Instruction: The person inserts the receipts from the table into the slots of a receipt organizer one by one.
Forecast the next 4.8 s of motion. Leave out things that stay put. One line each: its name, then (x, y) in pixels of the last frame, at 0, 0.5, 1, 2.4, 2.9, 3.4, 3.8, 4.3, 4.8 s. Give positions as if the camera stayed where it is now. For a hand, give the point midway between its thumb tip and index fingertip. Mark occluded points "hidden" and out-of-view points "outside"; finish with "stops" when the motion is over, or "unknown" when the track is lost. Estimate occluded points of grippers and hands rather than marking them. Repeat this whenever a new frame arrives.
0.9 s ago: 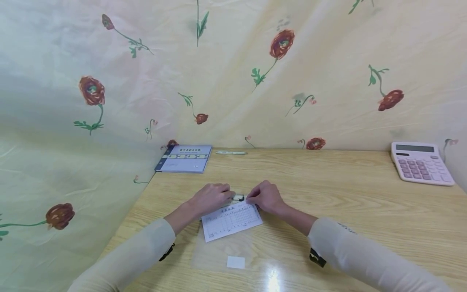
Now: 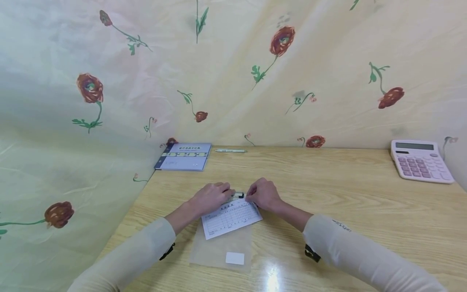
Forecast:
white printed paper receipt: (231, 218) (230, 215) (230, 215) (228, 211) (227, 212) (227, 213) (227, 213) (226, 210) (227, 207)

